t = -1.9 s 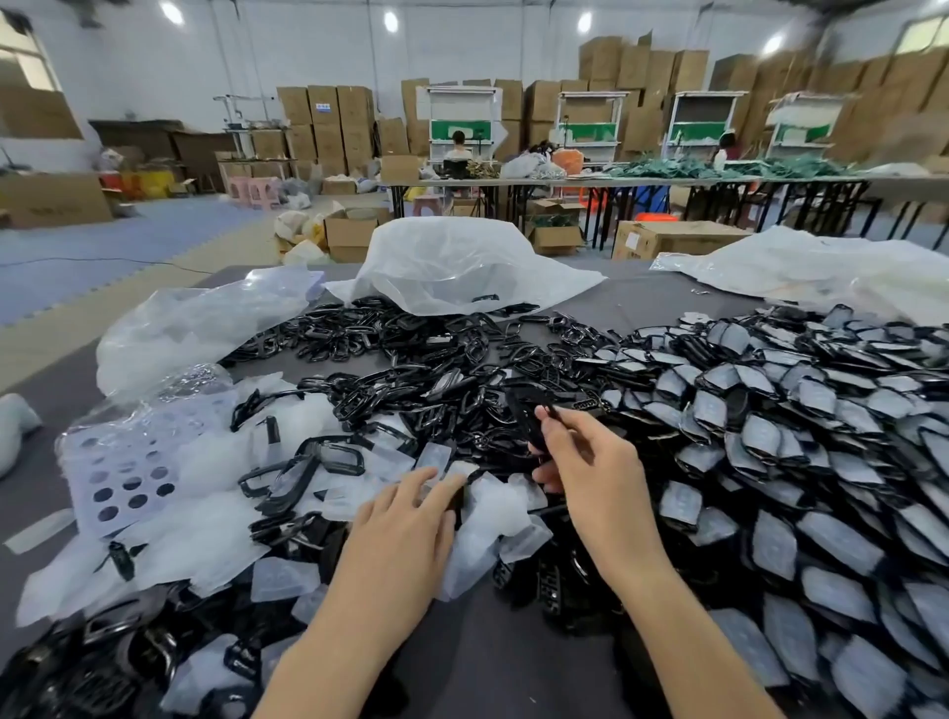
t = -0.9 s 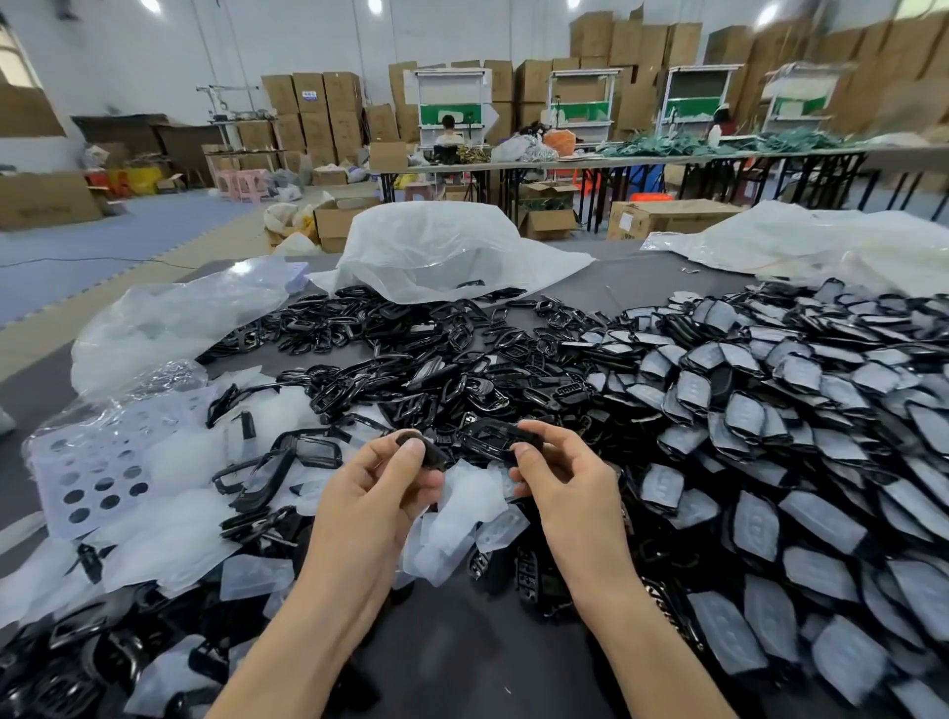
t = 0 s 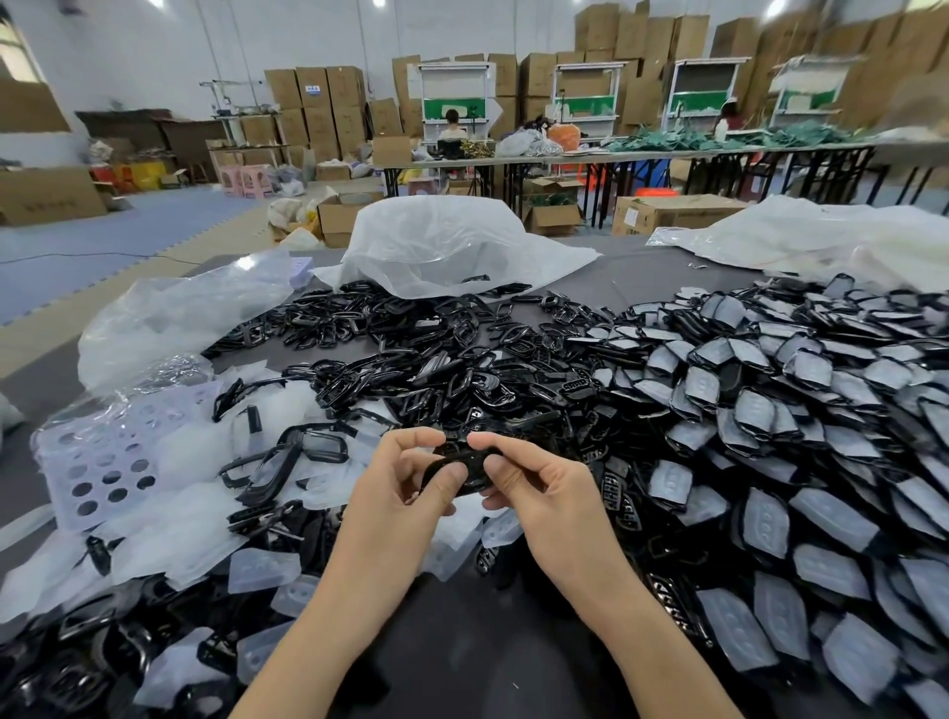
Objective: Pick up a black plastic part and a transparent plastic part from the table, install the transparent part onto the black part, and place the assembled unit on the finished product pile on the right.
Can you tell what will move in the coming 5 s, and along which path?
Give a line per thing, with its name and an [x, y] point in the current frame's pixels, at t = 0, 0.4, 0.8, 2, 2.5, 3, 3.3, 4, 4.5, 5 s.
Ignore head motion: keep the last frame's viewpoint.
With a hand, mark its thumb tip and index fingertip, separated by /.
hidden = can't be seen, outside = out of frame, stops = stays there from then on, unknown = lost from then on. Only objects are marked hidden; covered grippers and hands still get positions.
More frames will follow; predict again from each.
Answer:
black plastic key fob shell: [464, 465] [497, 447] [511, 436] [492, 444] [474, 456] [475, 463] [476, 467] [483, 473] [487, 471] [490, 462]
translucent plastic cover: hidden hidden hidden [490, 472] [463, 471] [470, 466] [471, 468] [483, 476] [484, 473] [494, 464]
left hand: [461, 464]/[449, 443] [426, 459]/[437, 448] [429, 486]/[430, 467] [465, 467]/[483, 452] [441, 464]/[444, 462] [465, 480]/[461, 444] [447, 467]/[459, 449] [446, 470]/[470, 454] [458, 475]/[483, 456] [441, 466]/[471, 444]
right hand: [486, 457]/[466, 434] [503, 445]/[497, 430] [523, 433]/[522, 420] [497, 452]/[494, 440] [474, 464]/[469, 451] [478, 466]/[471, 446] [476, 469]/[465, 447] [473, 473]/[464, 441] [477, 471]/[467, 454] [487, 457]/[477, 440]

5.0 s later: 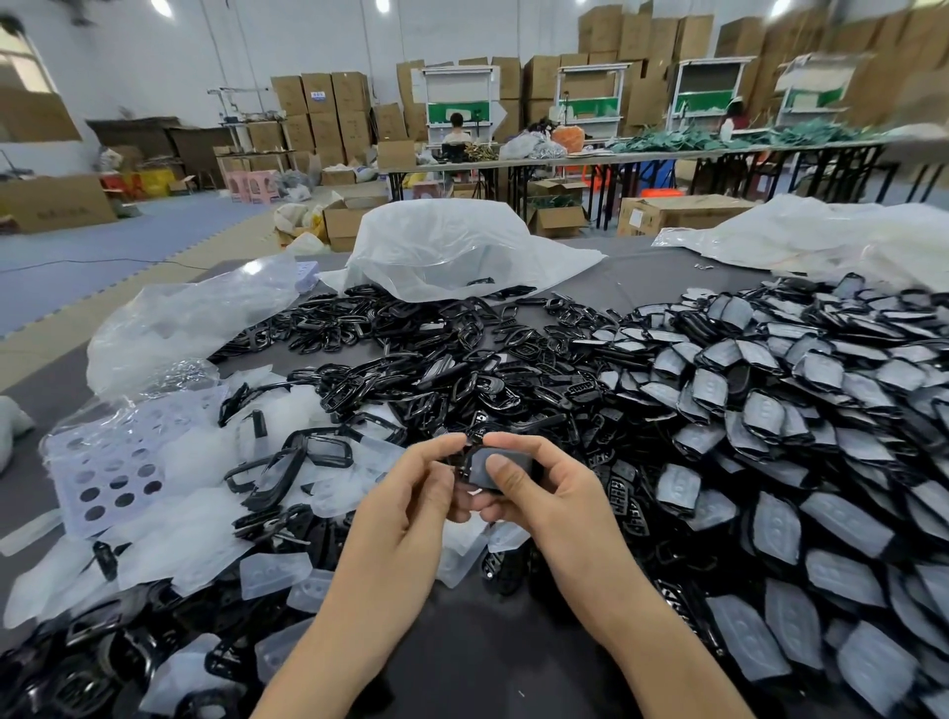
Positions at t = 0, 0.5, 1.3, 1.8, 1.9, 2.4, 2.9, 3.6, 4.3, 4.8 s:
black plastic key fob shell: [494, 467] [507, 467] [482, 479] [486, 481] [490, 479] [504, 480] [486, 481] [480, 474] [504, 488] [517, 482]
translucent plastic cover: [498, 468] [504, 467] [479, 481] [483, 482] [487, 480] [502, 481] [483, 482] [479, 475] [501, 491] [517, 486]
left hand: [444, 471]/[475, 449] [464, 489]/[491, 449] [458, 476]/[479, 469] [471, 485]/[487, 473] [460, 480]/[491, 462] [461, 480]/[487, 464] [457, 475]/[483, 461] [453, 471]/[474, 469] [459, 481]/[498, 457] [489, 514]/[521, 492]
right hand: [491, 461]/[481, 445] [493, 458]/[504, 449] [476, 476]/[469, 469] [474, 479]/[468, 469] [481, 472]/[475, 464] [479, 475]/[481, 459] [480, 476]/[469, 463] [486, 461]/[465, 452] [472, 477]/[472, 472] [500, 463]/[515, 470]

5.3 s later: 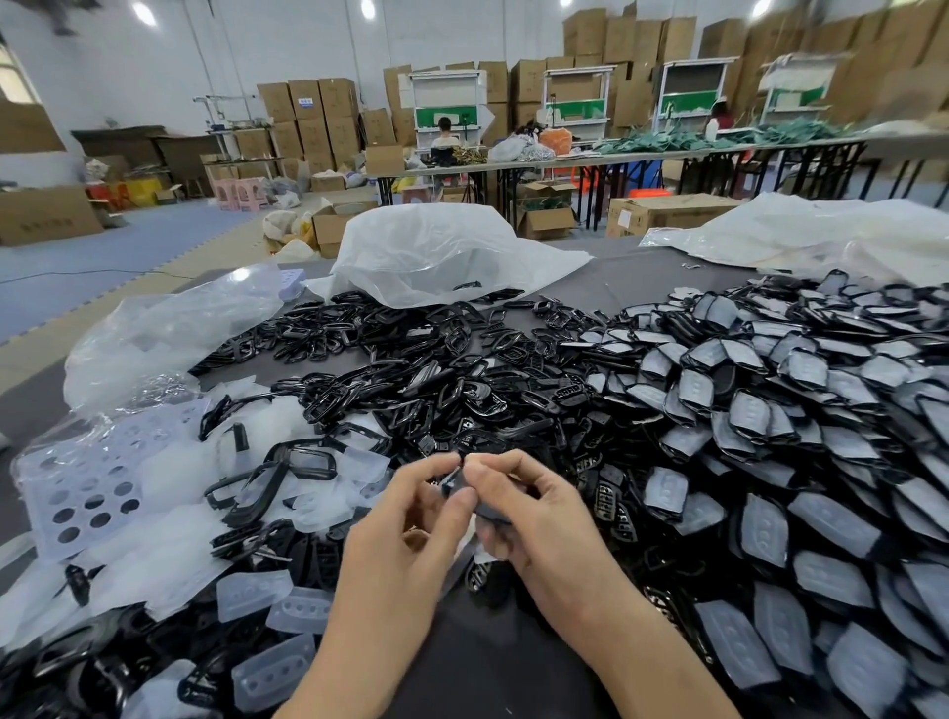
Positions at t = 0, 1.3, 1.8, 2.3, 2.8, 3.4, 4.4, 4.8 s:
black plastic key fob shell: hidden hidden [498, 446] [527, 443] [481, 453] [447, 473] [507, 450] [495, 453]
left hand: [469, 495]/[472, 470] [483, 559]/[470, 529] [427, 486]/[435, 497] [404, 471]/[411, 460] [440, 461]/[445, 450] [431, 472]/[436, 453] [423, 511]/[422, 505] [423, 511]/[412, 532]
right hand: [464, 472]/[464, 472] [532, 422]/[534, 370] [489, 440]/[481, 435] [545, 435]/[537, 422] [504, 451]/[482, 435] [469, 473]/[443, 459] [514, 440]/[511, 436] [497, 449]/[493, 441]

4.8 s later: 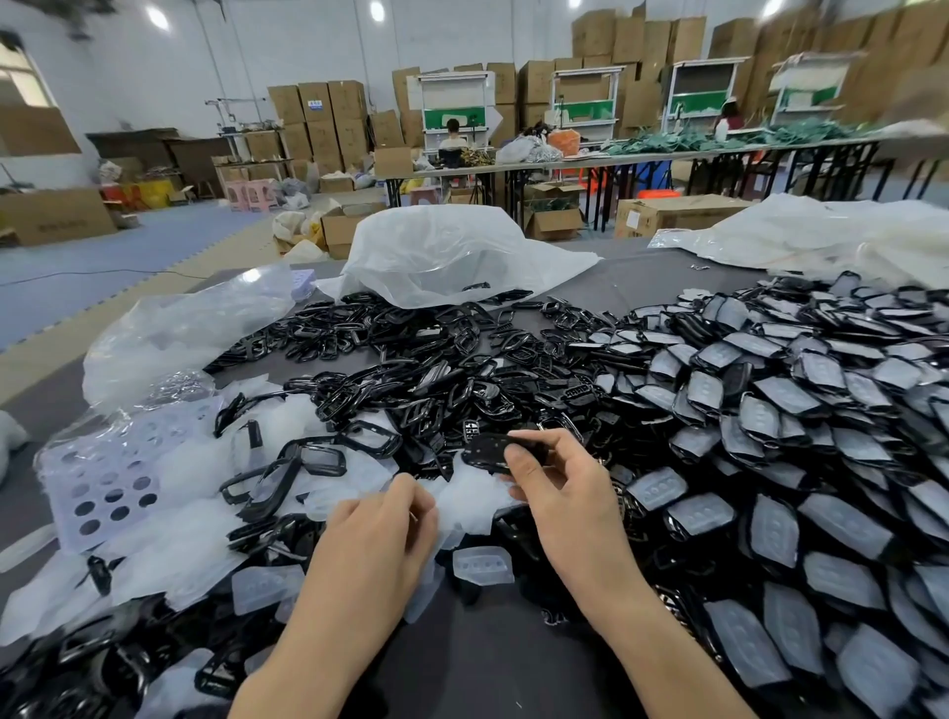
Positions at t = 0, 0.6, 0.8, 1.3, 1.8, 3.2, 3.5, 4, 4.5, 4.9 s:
black plastic key fob shell: [506, 452] [494, 450] [496, 449] [518, 438] [468, 467] [453, 484] [459, 486] [466, 486] [473, 485] [489, 480]
translucent plastic cover: hidden [444, 484] [459, 482] [371, 448] [446, 498] [453, 488] [454, 489] [460, 488] [468, 486] [488, 481]
left hand: [433, 509]/[423, 529] [424, 466]/[447, 467] [444, 483]/[456, 469] [353, 447]/[361, 448] [433, 478]/[447, 473] [436, 478]/[437, 462] [454, 490]/[462, 466] [442, 484]/[456, 491] [439, 478]/[459, 491] [442, 488]/[471, 479]
right hand: [507, 448]/[503, 440] [502, 446]/[487, 437] [504, 442]/[482, 431] [525, 439]/[506, 426] [480, 461]/[466, 448] [457, 478]/[459, 475] [466, 470]/[460, 474] [466, 469]/[466, 476] [462, 477]/[458, 466] [461, 479]/[468, 460]

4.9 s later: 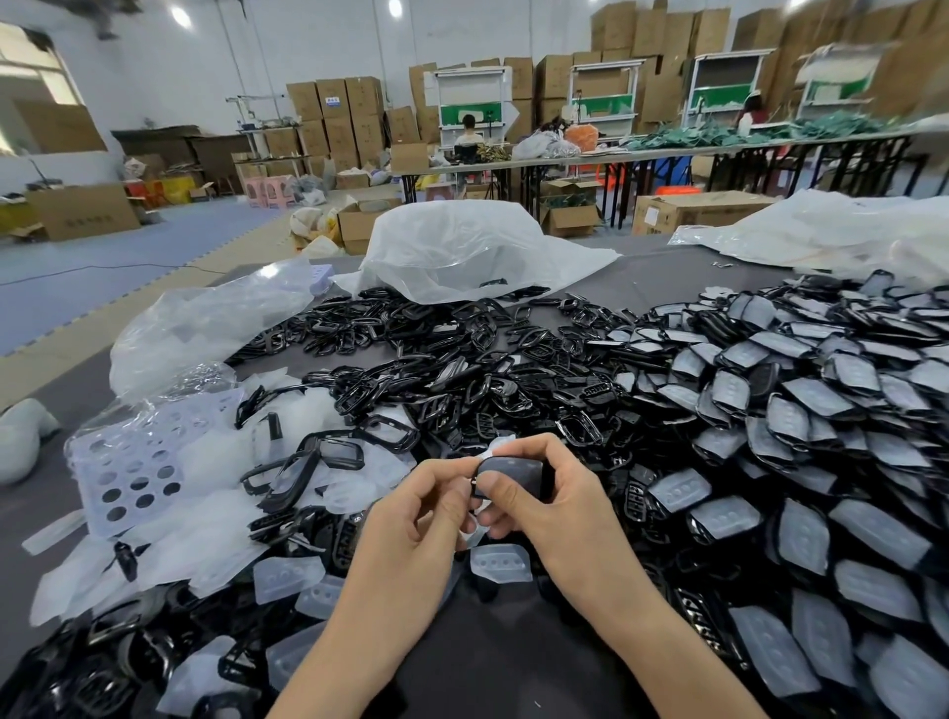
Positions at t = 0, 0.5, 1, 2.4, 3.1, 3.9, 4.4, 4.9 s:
black plastic key fob shell: [510, 477] [497, 480] [485, 475] [510, 500] [532, 482] [485, 479] [476, 486] [770, 300]
translucent plastic cover: [509, 479] [493, 482] [482, 477] [508, 503] [534, 485] [481, 481] [473, 487] [770, 300]
left hand: [462, 485]/[492, 476] [463, 478]/[485, 469] [454, 474]/[476, 473] [486, 489]/[515, 464] [516, 543]/[557, 511] [452, 476]/[464, 489] [441, 472]/[457, 489] [514, 515]/[522, 488]
right hand: [481, 475]/[489, 457] [489, 469]/[474, 463] [497, 463]/[475, 458] [482, 480]/[487, 482] [513, 454]/[524, 465] [487, 471]/[471, 459] [480, 477]/[463, 464] [776, 310]/[771, 302]

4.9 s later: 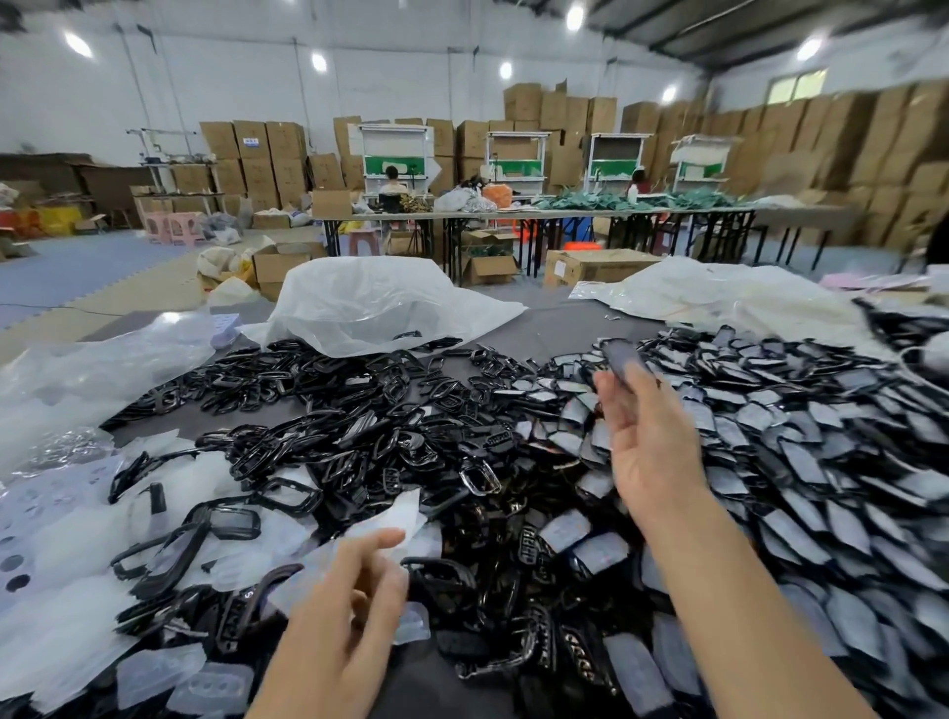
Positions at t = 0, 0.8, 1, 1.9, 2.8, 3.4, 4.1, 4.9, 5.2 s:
black plastic key fob shell: hidden hidden hidden [449, 487] [432, 488] [372, 530] [428, 504] [395, 515] [431, 493]
small black button insert: hidden hidden hidden hidden [346, 529] [367, 532] hidden hidden hidden
left hand: [404, 572]/[412, 545] [361, 570]/[349, 576] [360, 582]/[354, 564] [373, 617]/[378, 570] [340, 531]/[339, 521] [343, 531]/[334, 529] [380, 594]/[370, 604] [353, 545]/[379, 532] [377, 544]/[397, 536]
right hand: [626, 369]/[626, 361] [390, 557]/[398, 543] [395, 549]/[399, 519] [474, 478]/[457, 462] [448, 486]/[431, 470] [393, 529]/[367, 511] [429, 499]/[427, 484] [394, 512]/[391, 501] [429, 495]/[425, 483]

